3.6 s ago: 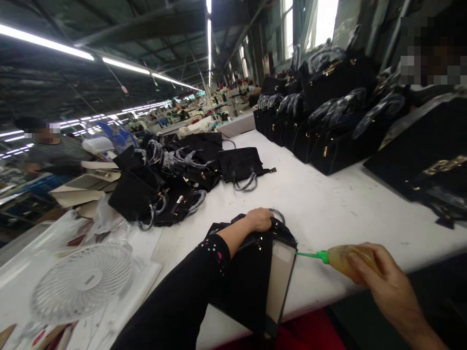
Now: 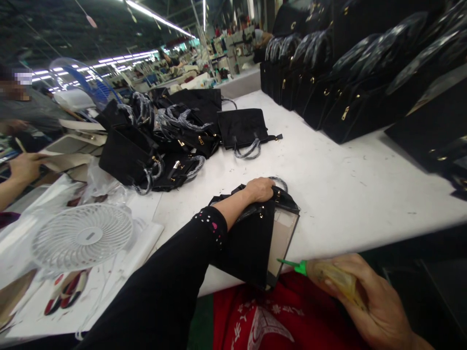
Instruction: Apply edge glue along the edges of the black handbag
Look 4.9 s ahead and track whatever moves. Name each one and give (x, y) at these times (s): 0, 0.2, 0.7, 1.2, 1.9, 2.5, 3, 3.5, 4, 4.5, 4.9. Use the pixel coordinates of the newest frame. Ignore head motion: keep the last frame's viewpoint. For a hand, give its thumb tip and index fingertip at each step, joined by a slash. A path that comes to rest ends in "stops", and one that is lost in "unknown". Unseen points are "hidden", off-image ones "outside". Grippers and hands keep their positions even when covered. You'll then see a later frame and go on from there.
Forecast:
black handbag with tan side panel: (254, 236) (253, 236) (248, 235) (233, 213) (232, 231) (234, 235) (233, 234) (234, 241) (233, 238) (232, 238) (231, 244)
glue squeeze bottle with green nozzle: (330, 280) (331, 285) (327, 284) (310, 231) (316, 230) (314, 228) (314, 231) (315, 233) (319, 232) (318, 232) (319, 248)
left hand: (276, 193)/(273, 192) (275, 193)/(272, 192) (265, 188)/(268, 188) (231, 179)/(236, 179) (224, 213)/(231, 214) (227, 214)/(233, 212) (247, 216)/(244, 212) (225, 222)/(234, 217) (222, 222)/(230, 220) (222, 223)/(229, 222) (219, 230)/(227, 232)
right hand: (330, 290)/(326, 279) (331, 286)/(326, 277) (326, 279)/(323, 279) (311, 232)/(309, 227) (318, 232)/(316, 227) (313, 227)/(314, 223) unknown

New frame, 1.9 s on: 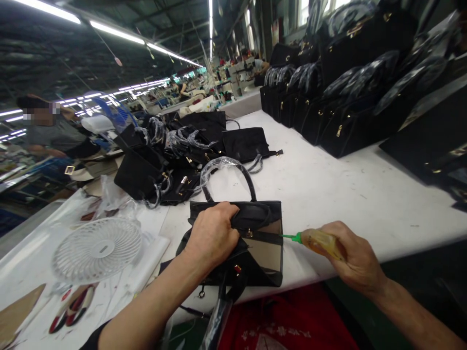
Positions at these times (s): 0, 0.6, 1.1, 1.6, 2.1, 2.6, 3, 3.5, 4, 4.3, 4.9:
black handbag with tan side panel: (237, 243) (239, 247) (238, 246) (239, 253) (239, 250) (237, 250) (236, 256) (233, 262) (232, 271) (231, 277) (233, 274)
glue squeeze bottle with green nozzle: (320, 243) (317, 241) (318, 244) (319, 246) (323, 245) (322, 245) (324, 262) (320, 247) (324, 257) (325, 261) (326, 270)
left hand: (230, 226)/(237, 226) (232, 226)/(238, 225) (252, 229)/(248, 225) (231, 234)/(239, 230) (228, 234)/(236, 232) (228, 235)/(235, 234) (225, 242)/(233, 244) (221, 253)/(229, 257) (216, 269)/(231, 267) (216, 275)/(231, 275) (216, 272)/(231, 274)

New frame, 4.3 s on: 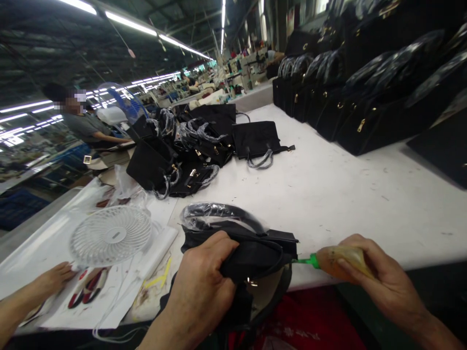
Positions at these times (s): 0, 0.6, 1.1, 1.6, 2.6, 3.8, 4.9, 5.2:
black handbag with tan side panel: (239, 272) (242, 269) (244, 271) (246, 272) (248, 275) (252, 273) (255, 275) (256, 276)
glue squeeze bottle with green nozzle: (339, 262) (340, 272) (334, 277) (342, 273) (358, 281) (350, 284) (350, 282) (360, 284)
left hand: (224, 269)/(239, 270) (224, 266)/(239, 269) (226, 272)/(247, 266) (225, 280)/(248, 268) (225, 286)/(256, 266) (233, 283)/(268, 253) (231, 290)/(256, 274) (231, 291)/(251, 279)
right hand: (338, 259)/(337, 257) (341, 264)/(340, 263) (337, 271)/(337, 273) (343, 268)/(344, 269) (359, 271)/(358, 270) (350, 277)/(347, 274) (351, 278)/(351, 275) (365, 281)/(366, 272)

